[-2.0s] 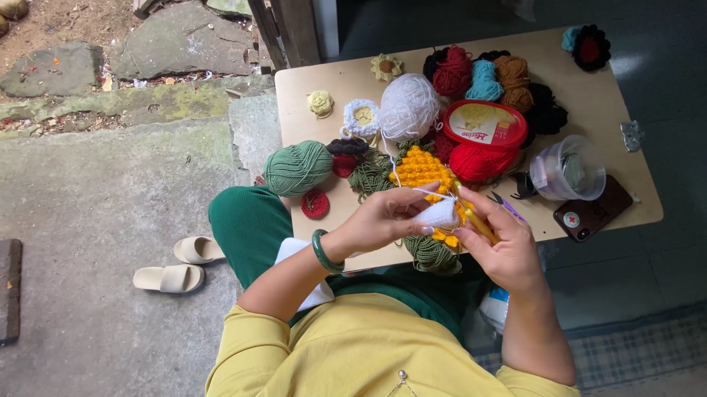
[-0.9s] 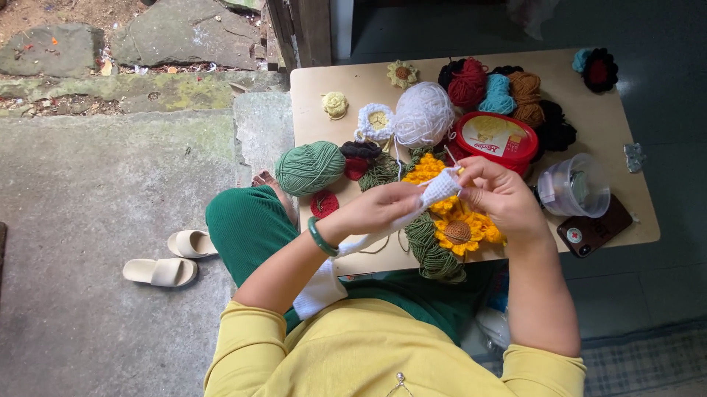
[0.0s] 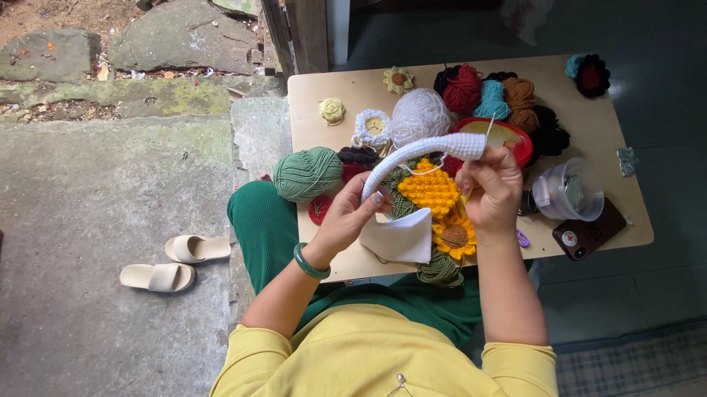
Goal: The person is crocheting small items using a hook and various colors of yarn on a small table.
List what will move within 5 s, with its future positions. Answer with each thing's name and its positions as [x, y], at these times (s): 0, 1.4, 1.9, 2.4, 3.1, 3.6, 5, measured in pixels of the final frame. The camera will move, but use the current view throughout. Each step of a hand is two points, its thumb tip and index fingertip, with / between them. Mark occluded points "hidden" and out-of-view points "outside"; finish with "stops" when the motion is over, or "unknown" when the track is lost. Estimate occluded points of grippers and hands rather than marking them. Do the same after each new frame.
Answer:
white crocheted piece with long strap: [392, 182] [382, 203] [394, 209] [387, 206] [371, 192] stops
yellow-handled crochet hook: [473, 176] [462, 199] [453, 207] [444, 206] [430, 210] [438, 210] [447, 204]
left hand: [381, 196]/[383, 173] [359, 189]/[366, 178] [355, 165]/[380, 177] [352, 174]/[379, 174] [334, 158]/[359, 164] [337, 153]/[361, 161] [370, 184]/[374, 162]
right hand: [470, 162]/[477, 158] [473, 185]/[461, 182] [458, 195]/[454, 185] [448, 200]/[444, 190] [437, 198]/[431, 193] [448, 197]/[441, 189] [438, 211]/[437, 181]

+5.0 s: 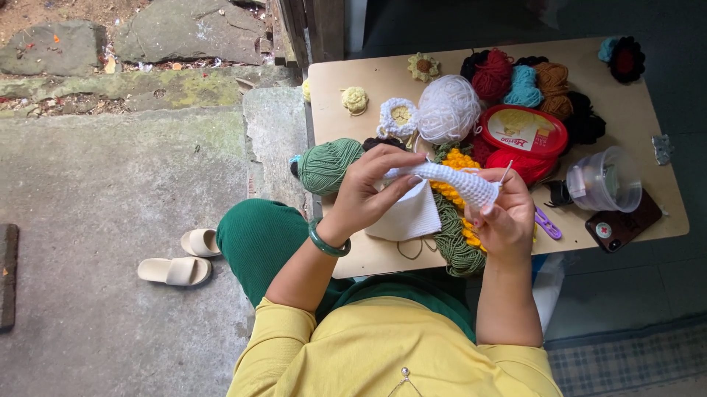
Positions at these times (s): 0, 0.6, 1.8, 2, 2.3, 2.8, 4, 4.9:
white crocheted piece with long strap: [414, 193] [404, 180] [426, 182] [424, 188] [419, 185] [389, 178] [397, 216] outside
yellow-handled crochet hook: [493, 198] [494, 187] [511, 203] [505, 201] [499, 190] [499, 190] [485, 178] [683, 55]
left hand: [417, 179]/[424, 155] [410, 206]/[411, 178] [450, 228]/[442, 223] [459, 231]/[451, 225] [450, 226]/[438, 216] [452, 209]/[441, 206] [446, 184]/[453, 158] [505, 44]/[521, 4]
right hand: [485, 206]/[480, 174] [497, 187]/[487, 174] [528, 190]/[509, 195] [518, 208]/[493, 201] [508, 186]/[492, 189] [518, 166]/[508, 162] [482, 186]/[486, 162] outside

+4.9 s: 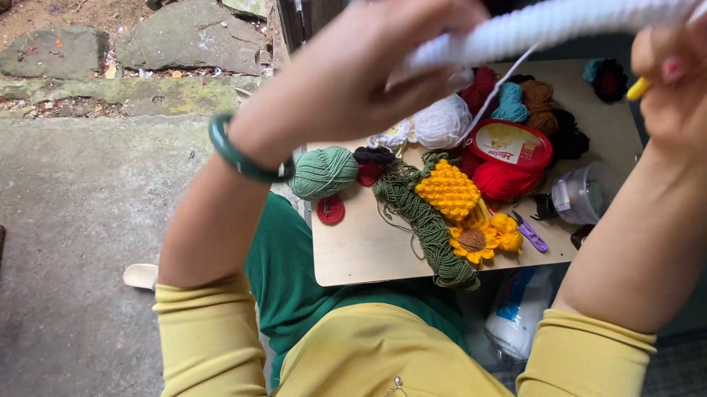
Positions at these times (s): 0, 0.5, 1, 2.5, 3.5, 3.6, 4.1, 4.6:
white crocheted piece with long strap: [519, 31] [366, 197] [372, 185] [357, 195] stops
yellow-handled crochet hook: [643, 86] [514, 216] [497, 220] [465, 222] [478, 222] [478, 224] [480, 227] [476, 229]
left hand: [462, 72]/[474, 36] [419, 227]/[433, 218] [475, 223]/[495, 190] [445, 213]/[462, 177] [444, 210]/[459, 185] [445, 212]/[461, 187] [449, 214]/[465, 190] [442, 220]/[464, 197]
right hand: outside/[684, 48] [509, 224]/[528, 198] [476, 224]/[482, 210] [466, 223]/[460, 203] [471, 227]/[459, 208] [473, 227]/[459, 210] [477, 232]/[463, 211] [476, 232]/[458, 212]

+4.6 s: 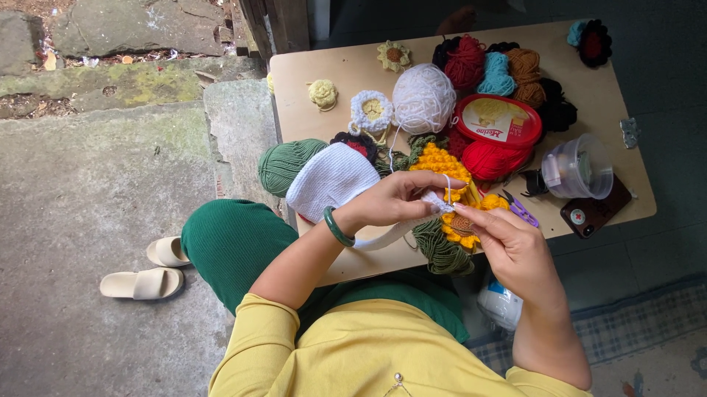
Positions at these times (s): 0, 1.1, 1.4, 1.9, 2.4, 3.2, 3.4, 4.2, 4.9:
yellow-handled crochet hook: [475, 221] [469, 229] [473, 227] [471, 232] [475, 230] [473, 235] stops
left hand: [438, 213]/[460, 187] [432, 222]/[449, 214] [432, 226]/[453, 213] [434, 235]/[457, 229] [435, 232]/[458, 223] [446, 243]/[465, 224] [447, 240]/[465, 222] [447, 234]/[464, 219] [456, 226]/[468, 204]
right hand: [475, 223]/[455, 204] [494, 240]/[453, 222] [491, 241]/[451, 223] [491, 234]/[450, 233] [482, 235]/[457, 238] [471, 239]/[457, 233] [470, 237]/[458, 230] [476, 239]/[459, 231] [478, 237]/[462, 220]

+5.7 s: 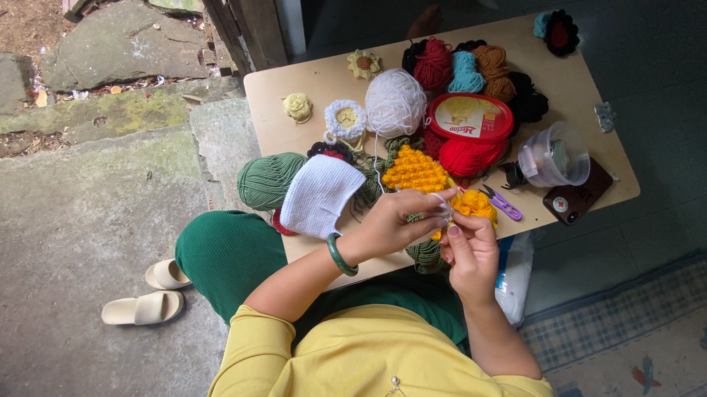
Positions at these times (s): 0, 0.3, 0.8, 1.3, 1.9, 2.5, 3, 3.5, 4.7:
yellow-handled crochet hook: [454, 229] [449, 230] [453, 230] [460, 233] [453, 240] [456, 241] [463, 235] [461, 239] [467, 236]
left hand: [447, 225]/[453, 205] [436, 217]/[444, 184] [430, 214]/[446, 186] [436, 230]/[453, 202] [427, 230]/[452, 223] [448, 222]/[462, 205] [443, 231]/[456, 203] [438, 234]/[459, 223] [443, 228]/[455, 216]
right hand: [455, 228]/[452, 215] [449, 230]/[444, 209] [461, 236]/[443, 216] [465, 238]/[448, 221] [465, 247]/[447, 232] [462, 234]/[452, 208] [464, 237]/[458, 222] [469, 248]/[459, 240] [472, 242]/[456, 230]

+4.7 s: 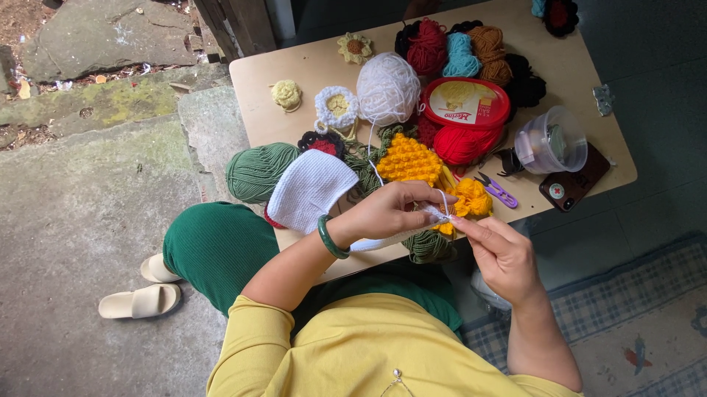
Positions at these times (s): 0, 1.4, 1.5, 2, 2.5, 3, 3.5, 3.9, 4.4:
left hand: [437, 219]/[449, 207] [451, 213]/[456, 184] [444, 212]/[451, 184] [441, 223]/[452, 203] [446, 219]/[453, 193] [428, 221]/[446, 206] [444, 232]/[458, 216] [434, 221]/[451, 204] [434, 218]/[446, 208]
right hand: [467, 232]/[450, 221] [458, 223]/[454, 209] [457, 222]/[448, 206] [463, 230]/[449, 208] [461, 222]/[456, 205] [462, 234]/[453, 224] [465, 233]/[451, 215] [463, 237]/[448, 223] [467, 236]/[449, 220]

